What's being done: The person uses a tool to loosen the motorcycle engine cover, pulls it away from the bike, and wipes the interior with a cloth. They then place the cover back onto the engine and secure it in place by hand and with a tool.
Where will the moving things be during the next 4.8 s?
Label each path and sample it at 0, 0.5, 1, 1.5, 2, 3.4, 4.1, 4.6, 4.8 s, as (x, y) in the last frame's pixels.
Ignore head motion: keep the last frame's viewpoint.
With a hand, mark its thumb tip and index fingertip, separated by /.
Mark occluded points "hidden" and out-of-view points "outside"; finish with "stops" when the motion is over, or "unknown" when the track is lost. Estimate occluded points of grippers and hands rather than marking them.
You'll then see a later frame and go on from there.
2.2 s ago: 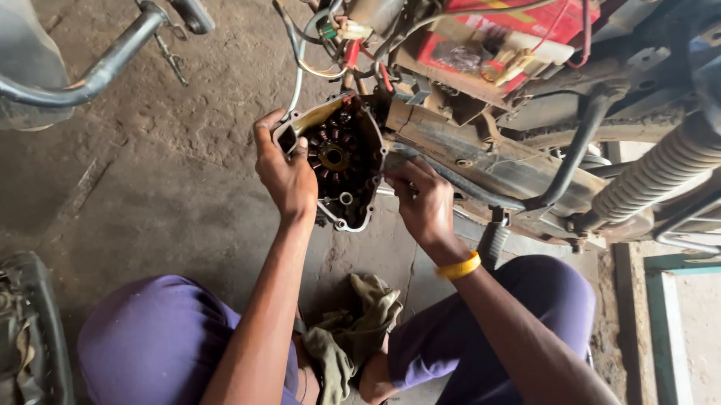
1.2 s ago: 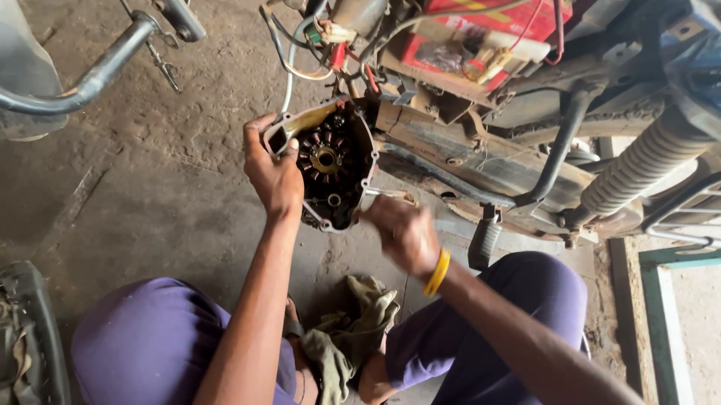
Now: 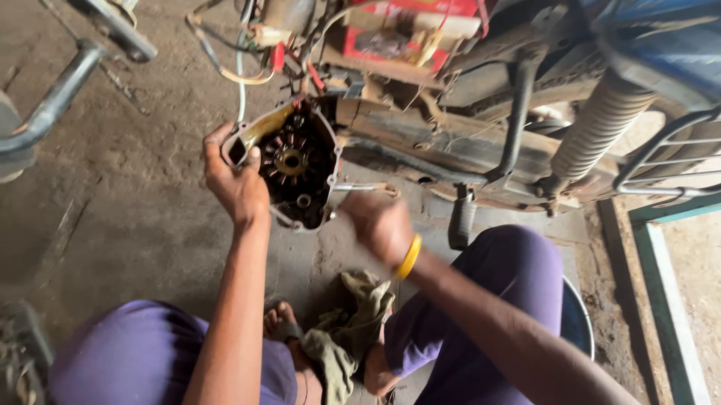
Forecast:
engine cover with stator coil: (287, 164) (283, 158) (289, 153) (297, 169) (300, 166) (294, 172) stops
thin metal scraper blade: (340, 211) (331, 214) (362, 185) (376, 173) hidden (368, 216) (363, 228) (361, 167) (355, 148)
left hand: (256, 148)/(233, 123) (251, 154)/(227, 126) (263, 169)/(224, 148) (295, 201)/(247, 199) (290, 191)/(227, 184) (305, 162)/(310, 113) (305, 161)/(312, 113) (301, 164)/(311, 116) (295, 160)/(310, 117)
right hand: (349, 209)/(331, 211) (343, 223)/(332, 219) (376, 186)/(375, 185) (380, 173)/(381, 168) (359, 193)/(355, 185) (346, 203)/(343, 199) (347, 203)/(346, 206) (365, 173)/(362, 171) (370, 162)/(356, 161)

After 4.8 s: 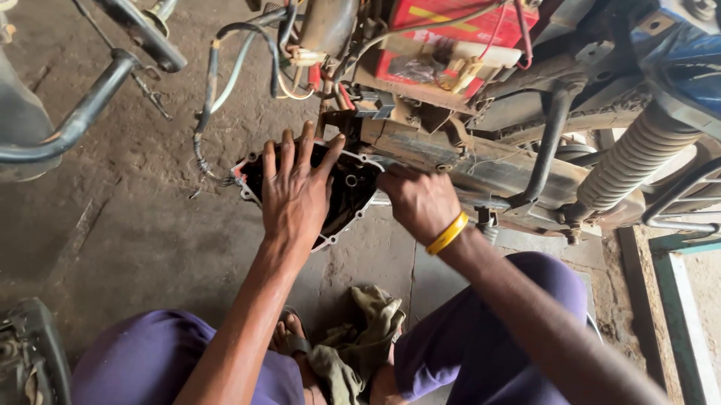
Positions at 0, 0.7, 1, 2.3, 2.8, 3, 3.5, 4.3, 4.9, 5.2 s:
thin metal scraper blade: (381, 169) (388, 176) hidden (390, 195) (371, 203) (373, 198) (378, 187) (381, 185) (400, 218) (394, 226)
right hand: (396, 183)/(381, 182) (394, 181)/(387, 178) (379, 169)/(381, 167) (390, 206)/(384, 202) (374, 194)/(369, 194) (375, 203)/(370, 204) (377, 186)/(371, 183) (384, 203)/(381, 193) (372, 217)/(371, 218) (374, 223)/(374, 223)

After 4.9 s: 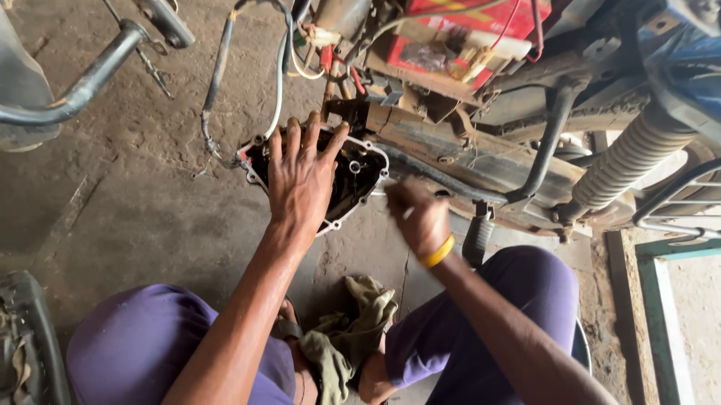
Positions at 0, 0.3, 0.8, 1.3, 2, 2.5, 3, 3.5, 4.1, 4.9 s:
thin metal scraper blade: (403, 210) (397, 219) (384, 235) (381, 244) (387, 235) (367, 251) (381, 238) (388, 239) (379, 189) (369, 195)
right hand: (375, 208)/(374, 209) (377, 215)/(377, 215) (372, 216)/(374, 213) (354, 236)/(352, 227) (357, 232)/(356, 225) (368, 227)/(366, 219) (377, 212)/(375, 207) (373, 220)/(370, 215) (382, 179)/(377, 171) (369, 204)/(365, 200)

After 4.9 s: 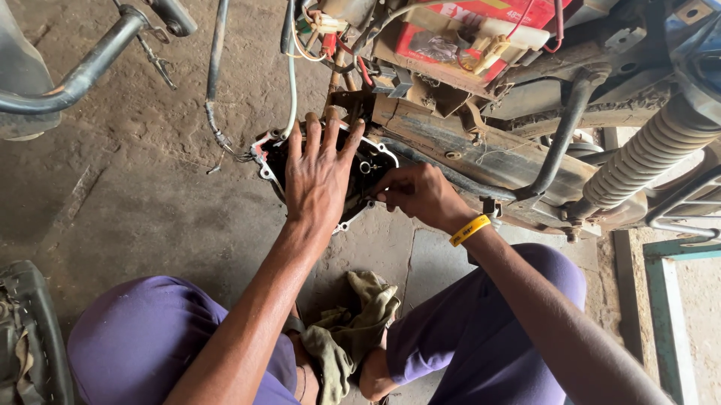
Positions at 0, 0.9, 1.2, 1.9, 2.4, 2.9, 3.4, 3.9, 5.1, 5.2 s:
thin metal scraper blade: (381, 191) (386, 188) (387, 263) (418, 191) (413, 187) (409, 169) (403, 168) (400, 175) (403, 297) (404, 297)
right hand: (380, 200)/(376, 196) (376, 199)/(377, 186) (376, 261)/(374, 255) (415, 185)/(415, 177) (412, 185)/(412, 184) (398, 170)/(406, 154) (395, 169)/(410, 160) (395, 177)/(411, 161) (339, 298)/(346, 286) (341, 301)/(348, 289)

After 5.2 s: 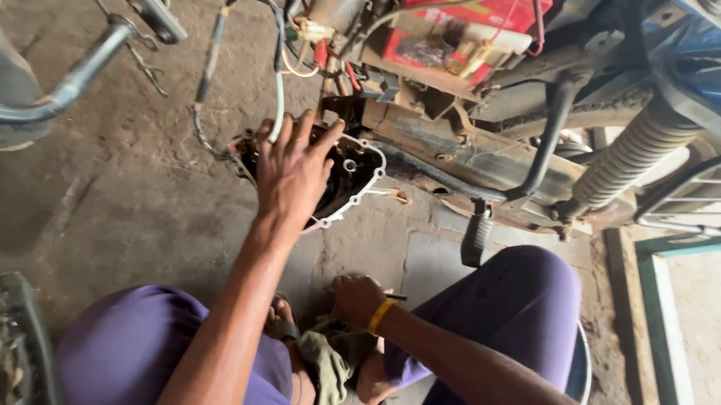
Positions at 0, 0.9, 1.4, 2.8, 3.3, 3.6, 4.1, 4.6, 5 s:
thin metal scraper blade: (395, 297) (389, 184) (388, 193) (388, 190) (393, 184) (395, 178) (387, 183) (401, 184) (392, 171)
right hand: (333, 303)/(340, 291) (393, 197)/(390, 190) (396, 196)/(396, 191) (397, 193)/(396, 190) (400, 181)/(396, 179) (402, 174)/(398, 172) (399, 188)/(398, 191) (400, 189)/(394, 186) (394, 170)/(392, 163)

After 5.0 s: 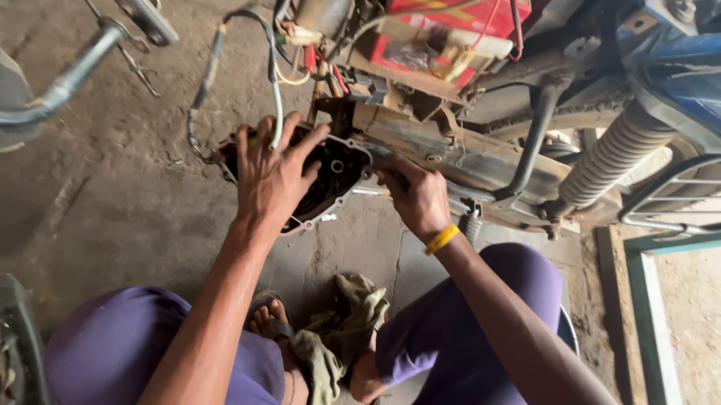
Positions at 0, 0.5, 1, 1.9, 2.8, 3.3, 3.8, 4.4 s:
thin metal scraper blade: (381, 173) (364, 181) (374, 179) (376, 163) (380, 186) (378, 183) (372, 186) (383, 168)
left hand: (315, 170)/(321, 129) (316, 166)/(321, 129) (318, 168)/(322, 130) (331, 172)/(335, 126) (351, 213)/(336, 132) (352, 211)/(336, 133) stops
right hand: (383, 173)/(381, 166) (373, 183)/(370, 179) (380, 175)/(376, 173) (385, 171)/(384, 164) (373, 199)/(370, 191) (385, 191)/(390, 200) (388, 186)/(384, 178) (384, 187)/(383, 187)

